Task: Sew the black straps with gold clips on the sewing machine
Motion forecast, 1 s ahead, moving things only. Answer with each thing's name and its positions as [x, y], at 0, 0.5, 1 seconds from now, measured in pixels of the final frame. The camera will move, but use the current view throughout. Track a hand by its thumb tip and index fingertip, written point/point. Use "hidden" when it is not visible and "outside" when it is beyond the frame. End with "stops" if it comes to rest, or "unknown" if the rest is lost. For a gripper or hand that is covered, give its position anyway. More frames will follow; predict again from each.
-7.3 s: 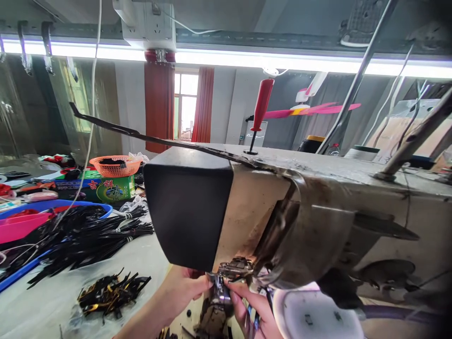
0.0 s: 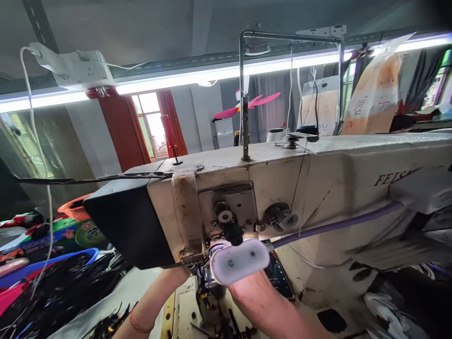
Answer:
metal thread snips: [262, 304] [275, 318] outside
black strap with gold clip: hidden [125, 330] [205, 315]
right hand: [239, 268]/[225, 265] [267, 296]/[261, 292] [237, 312]/[220, 296]

